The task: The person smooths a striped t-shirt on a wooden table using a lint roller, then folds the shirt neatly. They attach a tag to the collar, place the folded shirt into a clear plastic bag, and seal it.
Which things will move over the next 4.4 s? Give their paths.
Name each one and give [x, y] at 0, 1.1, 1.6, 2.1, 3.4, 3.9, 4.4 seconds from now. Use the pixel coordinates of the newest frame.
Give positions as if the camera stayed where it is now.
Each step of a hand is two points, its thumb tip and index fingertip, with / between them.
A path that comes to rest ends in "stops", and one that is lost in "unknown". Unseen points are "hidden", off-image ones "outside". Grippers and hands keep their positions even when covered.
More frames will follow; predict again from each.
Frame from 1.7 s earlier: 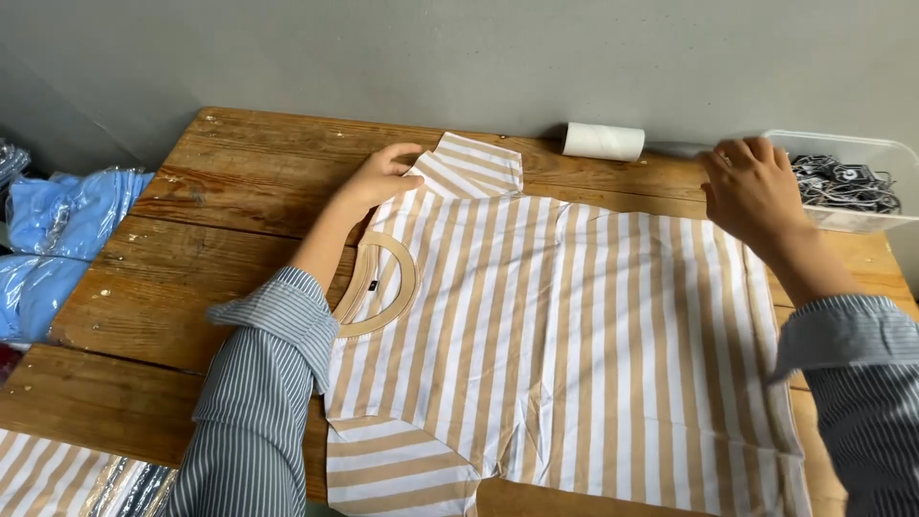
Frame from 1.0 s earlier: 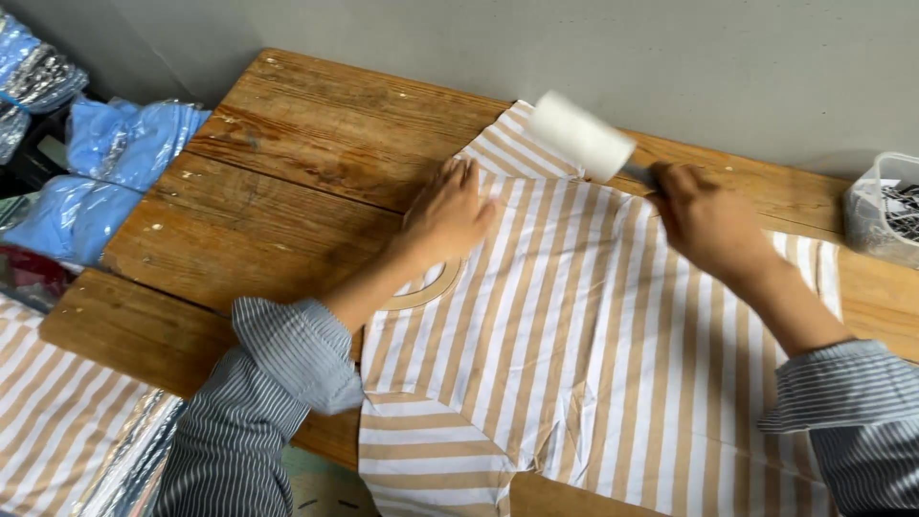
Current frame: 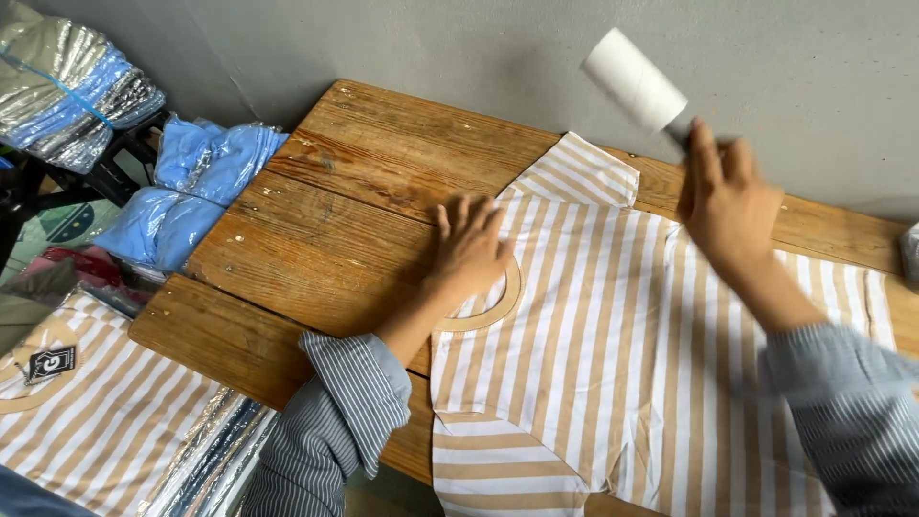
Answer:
white lint roller with gray handle: [643, 90] [649, 291] [878, 243] [860, 297] [776, 333] outside [899, 398]
left hand: [512, 244]/[503, 213] [567, 237]/[557, 201] [567, 237]/[553, 194] [663, 258]/[668, 223] [596, 269]/[596, 228] stops
right hand: [696, 162]/[697, 122] [729, 381]/[689, 319] [892, 325]/[901, 273] [881, 401]/[889, 339] [816, 445]/[817, 379] outside [908, 514]/outside

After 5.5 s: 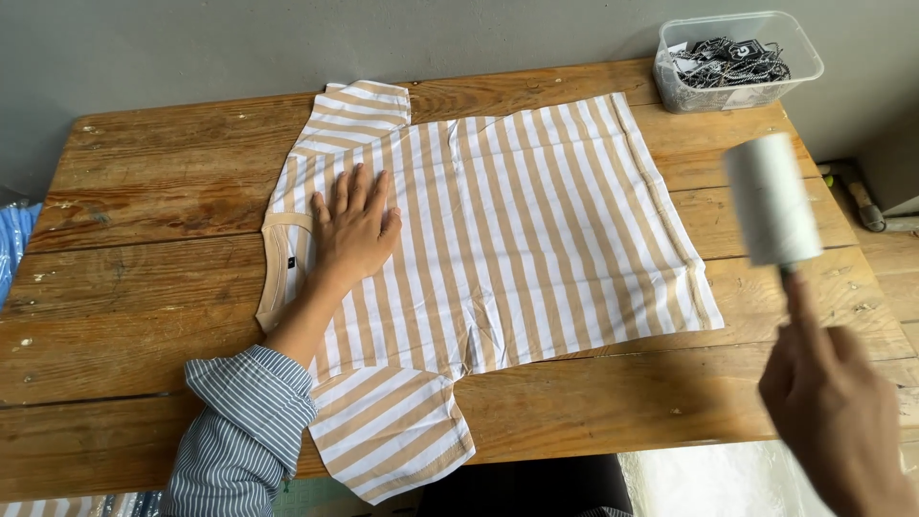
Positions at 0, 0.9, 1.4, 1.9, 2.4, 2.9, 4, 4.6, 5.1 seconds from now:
beige and white striped t-shirt: [471, 244] [500, 207] [451, 230] [451, 230] [451, 230] [451, 230] [451, 230] [468, 223] [456, 206]
white lint roller with gray handle: [774, 214] [613, 176] [449, 330] [394, 214] [368, 333] [319, 333] [467, 115] [522, 55] [522, 55]
left hand: [394, 209]/[384, 170] [435, 163]/[429, 128] [374, 201]/[375, 165] [341, 207]/[349, 176] [317, 209]/[329, 180] [287, 213]/[306, 181] [363, 231]/[348, 191] [345, 134]/[293, 107] [276, 87]/[286, 86]
right hand: [787, 339]/[793, 275] [688, 256]/[661, 212] [577, 346]/[508, 332] [493, 238]/[450, 204] [493, 330]/[437, 327] [434, 344]/[392, 330] [541, 145]/[519, 125] [562, 106]/[554, 87] [646, 74]/[636, 86]

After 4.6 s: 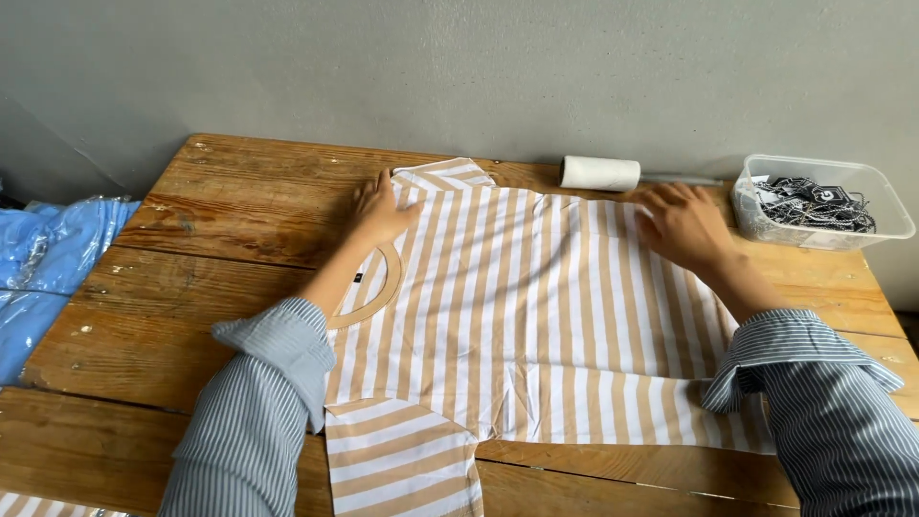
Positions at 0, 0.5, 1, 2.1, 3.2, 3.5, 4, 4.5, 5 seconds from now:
beige and white striped t-shirt: [531, 313] [533, 301] [593, 248] [545, 341] [525, 336] stops
white lint roller with gray handle: [612, 174] [612, 174] hidden [608, 166] [502, 155] [464, 149] [460, 135] [454, 246] [527, 277]
left hand: [424, 201]/[382, 167] [387, 158]/[394, 157] [327, 324]/[329, 275] [440, 209]/[418, 166] [415, 275]/[387, 230] [395, 266]/[382, 228] [368, 260]/[380, 227] [360, 248]/[376, 225] [430, 272]/[424, 235]
right hand: [636, 215]/[630, 195] [730, 206]/[716, 213] [872, 357]/[886, 387] [662, 187]/[659, 158] [563, 182]/[550, 168] [532, 176]/[518, 171] [528, 166]/[500, 139] [509, 300]/[492, 267] [591, 349]/[563, 303]

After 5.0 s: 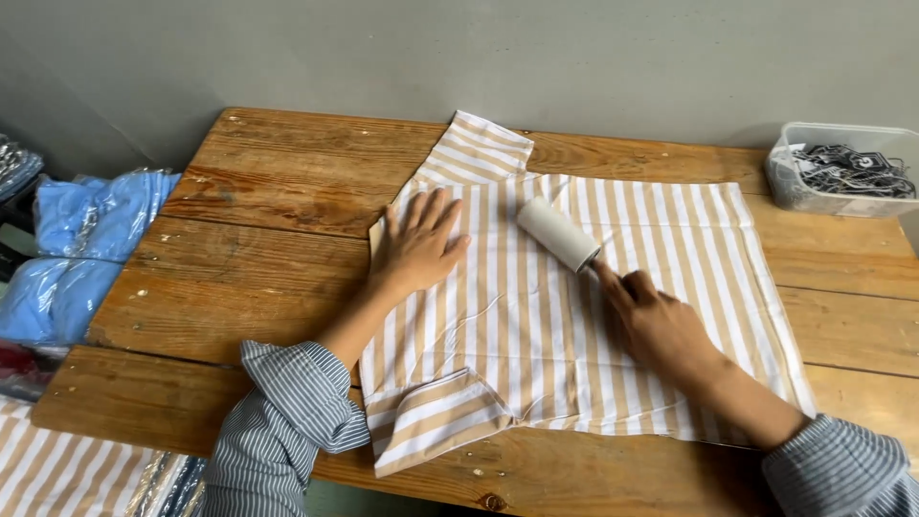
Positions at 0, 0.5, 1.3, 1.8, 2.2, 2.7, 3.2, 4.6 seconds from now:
beige and white striped t-shirt: [560, 302] [560, 302] [558, 296] [563, 268] [567, 253] stops
white lint roller with gray handle: [566, 241] [685, 158] [753, 137] [644, 153] [609, 257] [755, 186] [653, 203] [842, 271]
left hand: [467, 238]/[460, 203] [464, 233]/[456, 196] [437, 192]/[409, 153] [434, 138]/[423, 151] [516, 250]/[504, 208] [514, 253]/[498, 203] stops
right hand: [625, 312]/[599, 268] [725, 255]/[714, 193] [779, 202]/[814, 217] [703, 178]/[721, 184] [673, 334]/[661, 293] [777, 261]/[780, 229] [687, 264]/[684, 229] [862, 370]/[872, 321]

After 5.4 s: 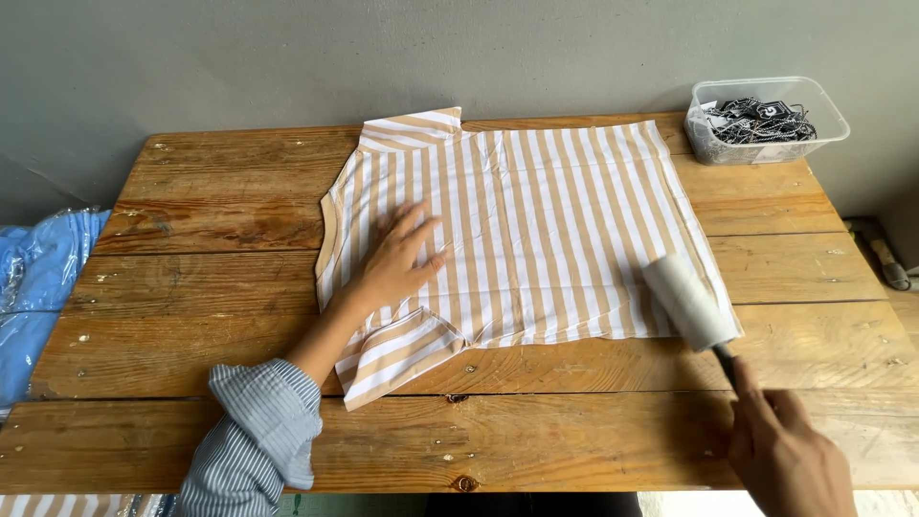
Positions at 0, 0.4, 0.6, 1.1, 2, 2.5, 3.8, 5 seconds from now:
beige and white striped t-shirt: [510, 234] [518, 238] [509, 238] [509, 238] [509, 238] [509, 238] [501, 252] [507, 242]
white lint roller with gray handle: [695, 312] [810, 250] [632, 212] [469, 330] [364, 379] [431, 403] [576, 112] [578, 112]
left hand: [448, 254]/[445, 222] [440, 415]/[437, 392] [428, 271]/[433, 245] [400, 228]/[398, 196] [343, 216]/[356, 199] [381, 233]/[384, 191] [397, 407]/[436, 342] [395, 290]/[392, 216]
right hand: [737, 415]/[738, 360] [837, 349]/[846, 308] [696, 287]/[673, 241] [557, 375]/[525, 335] [480, 370]/[418, 366] [537, 424]/[488, 406] [644, 122]/[629, 106] [689, 282]/[667, 266]

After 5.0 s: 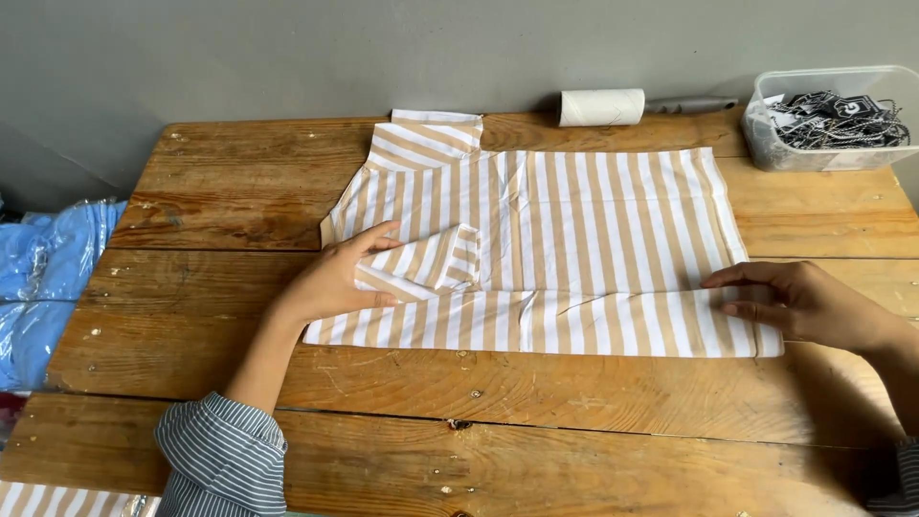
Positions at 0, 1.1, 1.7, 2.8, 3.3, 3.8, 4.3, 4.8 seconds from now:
beige and white striped t-shirt: [524, 251] [541, 262] [547, 285] stops
left hand: [395, 305]/[396, 223] [427, 142]/[397, 106] [349, 233]/[350, 190] [387, 278]/[392, 267] [379, 295]/[392, 278] [398, 383]/[418, 324] [399, 282]/[403, 278] [424, 279]/[426, 233]
right hand: [730, 312]/[704, 289] [688, 156]/[662, 128] [743, 230]/[736, 223] [721, 259]/[715, 249] [714, 266]/[695, 225] [712, 266]/[694, 226] [712, 264]/[691, 227] [709, 144]/[706, 117]

